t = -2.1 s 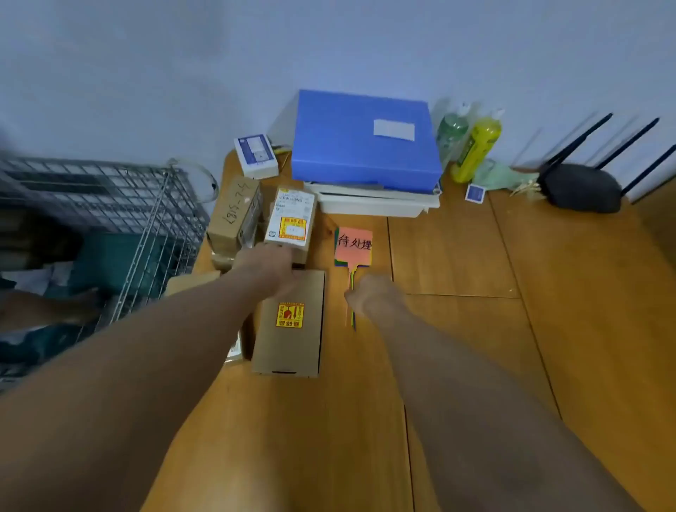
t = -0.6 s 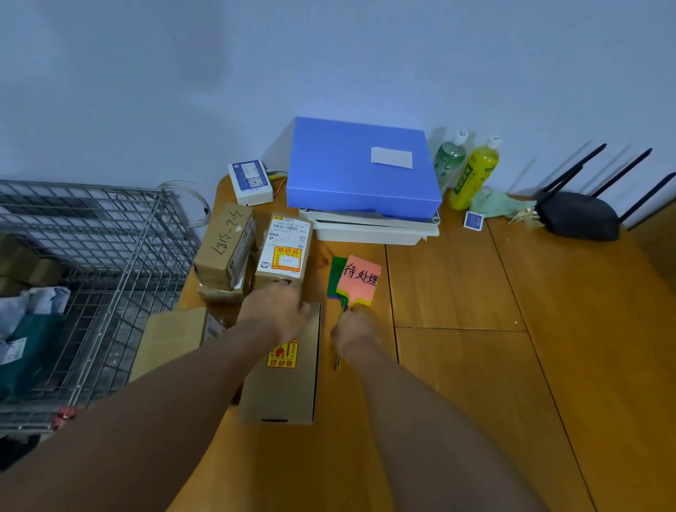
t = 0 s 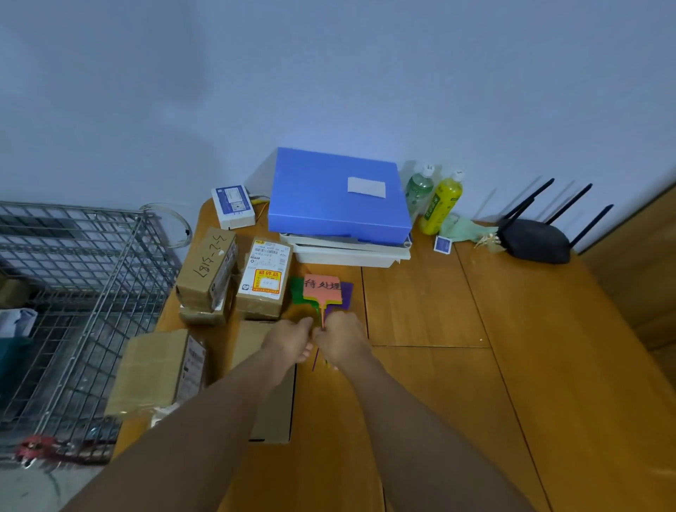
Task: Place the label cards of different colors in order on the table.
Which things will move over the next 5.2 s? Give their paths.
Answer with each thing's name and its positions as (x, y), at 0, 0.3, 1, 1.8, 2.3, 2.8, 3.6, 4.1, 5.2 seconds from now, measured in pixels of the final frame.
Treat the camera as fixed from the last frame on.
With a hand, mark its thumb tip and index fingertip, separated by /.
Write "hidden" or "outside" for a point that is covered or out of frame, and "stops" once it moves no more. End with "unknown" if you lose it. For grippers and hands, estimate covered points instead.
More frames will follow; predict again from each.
pink label card: (322, 289) (317, 280) (333, 223) (353, 130) (337, 291) (333, 316) stops
yellow label card: (323, 302) (336, 287) (295, 237) (296, 139) (296, 221) (304, 243) (466, 161) (498, 239) (428, 311)
green label card: (299, 291) (295, 291) (281, 225) (255, 132) (256, 227) (271, 247) (419, 172) (438, 220) (433, 271)
purple label card: (343, 297) (349, 286) hidden hidden hidden hidden hidden (473, 217) (460, 270)
left hand: (309, 319)/(314, 338) (329, 293)/(340, 297) (337, 275)/(334, 272) (316, 193)/(298, 195) (303, 265)/(291, 266) (309, 281)/(306, 277) (462, 220)/(435, 218) (472, 258)/(452, 251) (464, 299)/(444, 294)
right hand: (320, 328)/(327, 339) (325, 333)/(335, 336) (369, 237)/(373, 259) (372, 156)/(376, 172) (353, 305)/(353, 310) (349, 317)/(356, 327) (497, 175)/(497, 187) (519, 250)/(521, 254) (464, 280)/(460, 299)

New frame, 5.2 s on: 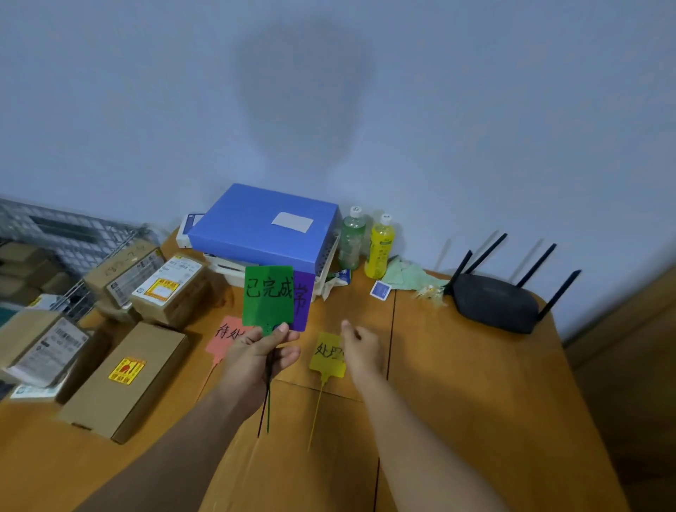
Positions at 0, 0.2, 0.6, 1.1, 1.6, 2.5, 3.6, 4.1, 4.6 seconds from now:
green label card: (268, 297) (293, 278) (427, 257) (529, 275) (453, 371) (452, 382) stops
purple label card: (302, 301) (326, 287) (459, 273) (457, 280) (425, 313) (503, 319) (552, 419) (548, 423) (550, 416)
left hand: (288, 329)/(287, 324) (315, 316)/(312, 313) (441, 300)/(432, 302) (472, 307)/(472, 309) (436, 338)/(436, 336) (515, 345)/(516, 346) (498, 414)/(499, 421) (480, 423)/(486, 434) (449, 422)/(458, 435)
right hand: (346, 320)/(341, 340) (339, 260)/(335, 288) (438, 267)/(453, 269) (553, 291)/(546, 290) (468, 376)/(467, 376) (558, 312)/(526, 326) (573, 418)/(570, 424) (570, 434)/(582, 426) (569, 425)/(578, 425)

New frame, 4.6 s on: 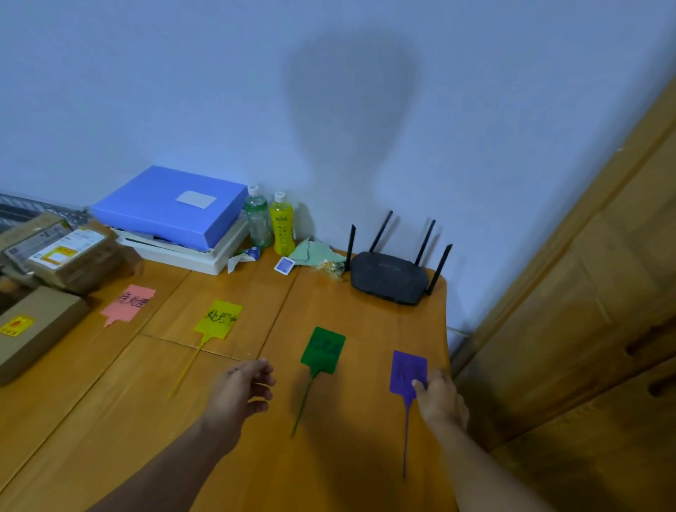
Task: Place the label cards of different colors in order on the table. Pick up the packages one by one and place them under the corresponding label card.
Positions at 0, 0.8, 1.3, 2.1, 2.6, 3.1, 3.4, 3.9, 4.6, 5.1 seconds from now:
cardboard box with handwritten numbers: (34, 239) (34, 239) (34, 239) (40, 233) (20, 186) outside outside outside (4, 303) (53, 354)
left hand: (267, 363)/(271, 373) outside outside (18, 256)/(26, 229) outside outside outside outside outside (25, 364)/(51, 344)
right hand: (416, 380)/(427, 381) (43, 255)/(49, 276) outside (28, 225)/(61, 216) (13, 185)/(54, 187) outside outside outside outside/(32, 295) (43, 368)/(76, 345)

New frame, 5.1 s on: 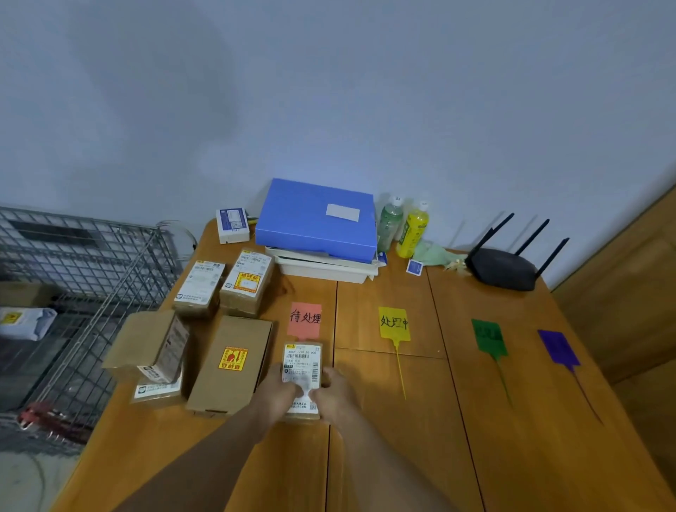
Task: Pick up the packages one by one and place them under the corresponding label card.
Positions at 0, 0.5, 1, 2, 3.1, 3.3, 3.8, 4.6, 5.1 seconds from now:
slim cardboard box with white label: (200, 287) (200, 287) (200, 287) (199, 285) (196, 237) (207, 195) (310, 120) (366, 168) (314, 359)
left hand: (299, 393)/(298, 371) (301, 392)/(289, 369) (276, 307)/(269, 300) (167, 253)/(176, 270) (162, 244)/(171, 232) (171, 207)/(175, 184) (284, 147)/(278, 108) (346, 211)/(340, 156) (290, 421)/(287, 374)
right hand: (314, 394)/(317, 368) (309, 389)/(313, 370) (300, 304)/(295, 298) (187, 266)/(198, 272) (189, 241)/(190, 228) (203, 203)/(204, 183) (334, 139)/(338, 101) (412, 207)/(425, 160) (338, 416)/(347, 365)

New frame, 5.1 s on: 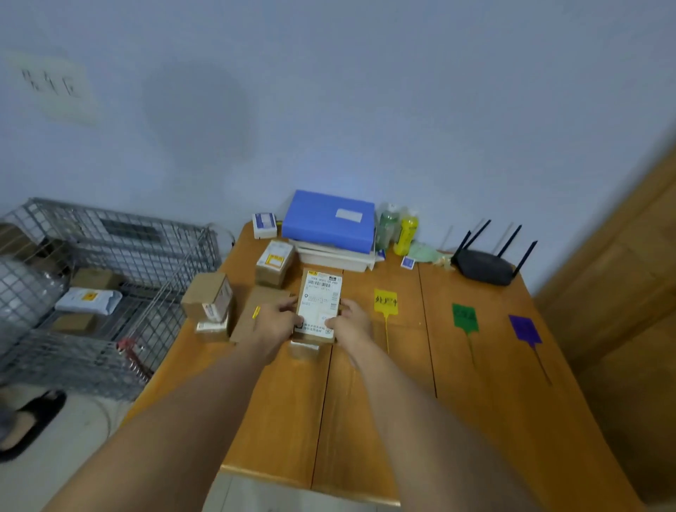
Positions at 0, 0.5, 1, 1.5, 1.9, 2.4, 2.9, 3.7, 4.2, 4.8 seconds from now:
slim cardboard box with white label: (318, 305) (301, 386) (296, 399) (295, 390) stops
chunky cardboard box with barcode label: (207, 297) (207, 297) (207, 297) (207, 297) (207, 297) (214, 296) (223, 274) (204, 114) (225, 113) (374, 200)
left hand: (298, 325)/(299, 302) (280, 397)/(288, 381) (282, 411)/(281, 396) (278, 353)/(274, 359) (227, 282)/(226, 287) (226, 281)/(205, 263) (217, 267)/(205, 251) (177, 117)/(177, 88) (195, 116)/(199, 89) (355, 203)/(354, 180)
right hand: (328, 325)/(337, 301) (309, 405)/(319, 379) (304, 417)/(314, 392) (324, 362)/(326, 363) (309, 300)/(304, 302) (252, 282)/(250, 282) (227, 273)/(226, 275) (209, 122)/(221, 107) (241, 109)/(239, 105) (392, 204)/(392, 198)

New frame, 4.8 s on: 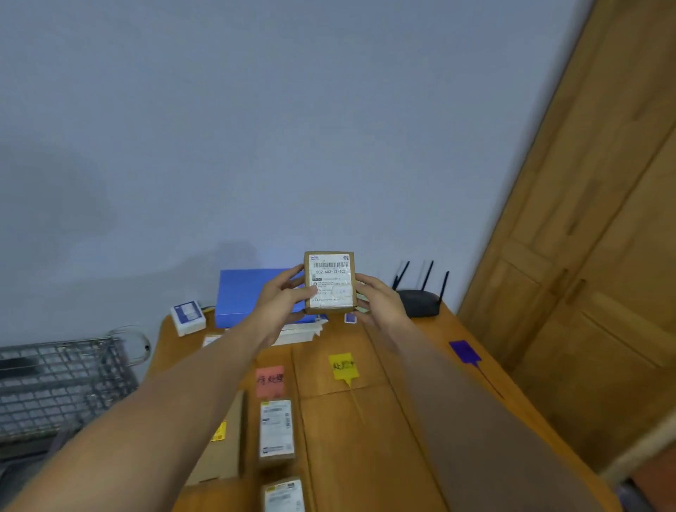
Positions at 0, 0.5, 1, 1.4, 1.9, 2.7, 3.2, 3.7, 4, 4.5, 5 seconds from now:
chunky cardboard box with barcode label: (330, 281) (439, 298) (460, 320) (448, 358) (439, 399) (436, 393) stops
small box with red-stamped white label: (156, 462) (156, 462) (156, 462) (156, 462) (156, 462) (156, 462) (156, 462) (156, 462) (156, 462) (152, 454) (153, 444)
left hand: (315, 290)/(306, 265) (448, 302)/(428, 283) (467, 323)/(447, 306) (456, 356)/(441, 344) (451, 397)/(436, 387) (418, 357)/(400, 355) (237, 362)/(214, 358) (112, 403)/(97, 398) (119, 414)/(113, 417) (126, 453)/(115, 455) (127, 459)/(133, 441)
right hand: (353, 285)/(351, 278) (470, 298)/(465, 292) (488, 320)/(484, 314) (477, 351)/(470, 347) (462, 393)/(456, 389) (444, 348)/(437, 344) (310, 317)/(308, 324) (194, 370)/(192, 375) (181, 399)/(182, 405) (157, 437)/(162, 435) (166, 441)/(172, 430)

